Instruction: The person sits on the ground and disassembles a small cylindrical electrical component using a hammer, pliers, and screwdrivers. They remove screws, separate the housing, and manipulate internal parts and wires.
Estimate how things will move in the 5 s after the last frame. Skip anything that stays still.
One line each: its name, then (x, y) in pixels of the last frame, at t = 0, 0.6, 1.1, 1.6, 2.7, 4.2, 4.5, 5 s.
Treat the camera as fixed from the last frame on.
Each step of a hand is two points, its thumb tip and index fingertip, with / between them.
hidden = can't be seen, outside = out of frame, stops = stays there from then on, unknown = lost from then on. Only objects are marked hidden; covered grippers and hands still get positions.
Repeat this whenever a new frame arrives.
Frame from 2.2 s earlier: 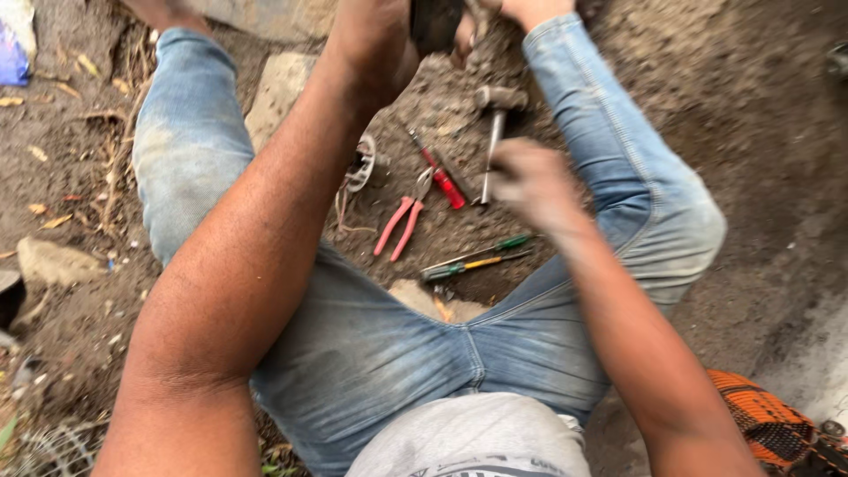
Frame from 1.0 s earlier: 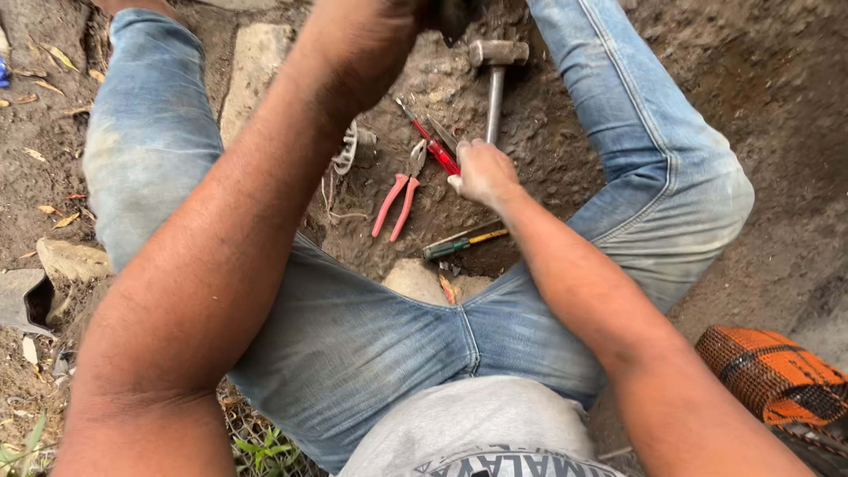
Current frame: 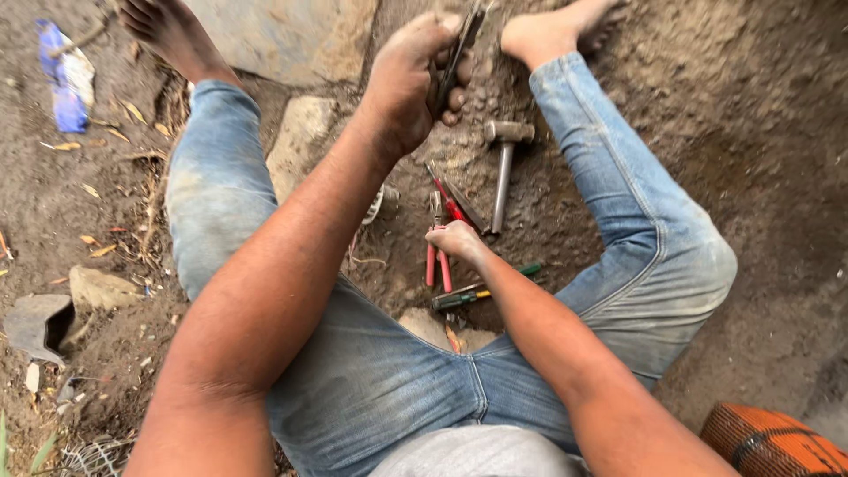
black metal plate with holes: (457, 56) (455, 82) (462, 110) (467, 94) (456, 69) (472, 80) (470, 78) (454, 62)
pink-handled pliers: (437, 242) (535, 175) (494, 153) (487, 152) (489, 167) (497, 157) (494, 159) (454, 215)
small brass metal terminal: hidden hidden hidden hidden (479, 111) (482, 101) (479, 95) (499, 127)
left hand: (452, 22)/(463, 39) (457, 40)/(466, 66) (472, 80)/(466, 99) (466, 69)/(461, 96) (478, 107)/(488, 93) (480, 103)/(462, 95) (477, 102)/(472, 96) (475, 92)/(482, 84)
right hand: (418, 231)/(426, 243) (509, 205)/(499, 205) (485, 194)/(484, 171) (472, 192)/(481, 201) (470, 200)/(470, 192) (487, 176)/(488, 166) (478, 184)/(479, 175) (465, 224)/(465, 224)

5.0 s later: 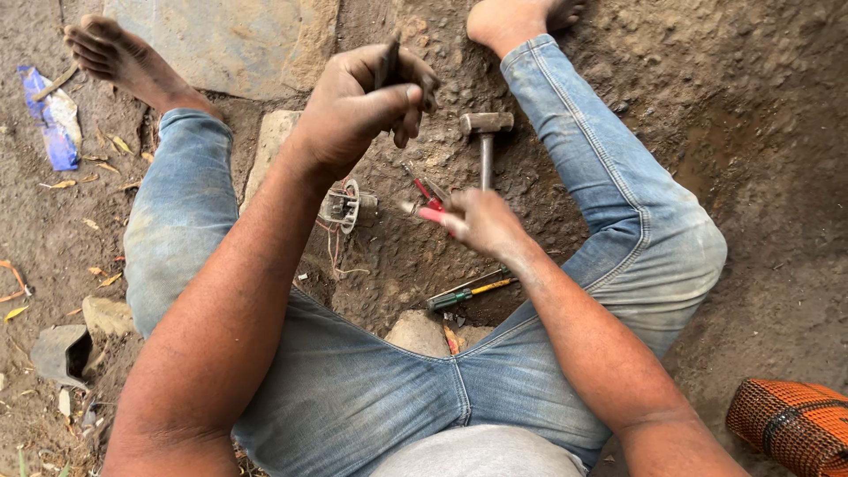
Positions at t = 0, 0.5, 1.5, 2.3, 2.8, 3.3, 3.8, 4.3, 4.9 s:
black metal plate with holes: (388, 66) (454, 131) (446, 124) (449, 126) (452, 135) (429, 129) (420, 106) (417, 106) (401, 66)
pink-handled pliers: (435, 215) (434, 236) stops
small brass metal terminal: (458, 123) (482, 160) (483, 154) (481, 151) (475, 163) (465, 149) hidden hidden hidden
left hand: (415, 95)/(422, 85) (467, 172)/(464, 158) (465, 155)/(462, 151) (463, 158)/(462, 149) (461, 165)/(469, 156) (450, 154)/(443, 149) (432, 102)/(443, 106) (432, 81)/(442, 85) (368, 30)/(442, 56)
right hand: (445, 224)/(447, 222) (479, 169)/(482, 151) (480, 166)/(481, 150) (496, 157)/(471, 157) (491, 162)/(466, 172) (472, 161)/(465, 146) (641, 96)/(635, 77) (465, 163)/(470, 163) (429, 239)/(450, 211)

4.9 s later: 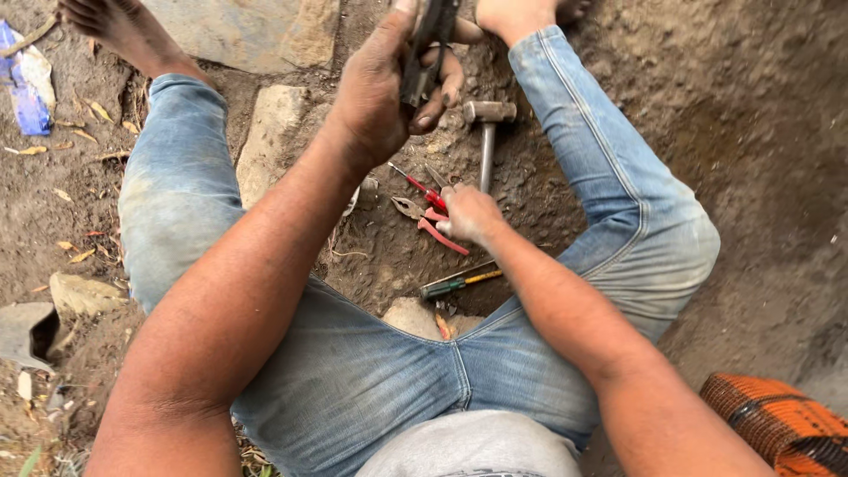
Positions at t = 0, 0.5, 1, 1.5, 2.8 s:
black metal plate with holes: (429, 40) (442, 74) (465, 27) (458, 22) (481, 31)
red-handled screwdriver: (427, 192) (420, 187) (432, 169) (479, 143) (480, 165)
left hand: outside/(470, 33) (439, 41)/(452, 61) (443, 82)/(465, 37) (450, 80)/(466, 21) (478, 85)/(486, 41)
right hand: (427, 225)/(449, 198) (419, 213)/(437, 192) (438, 187)/(448, 166) (481, 163)/(469, 172) (480, 157)/(452, 188)

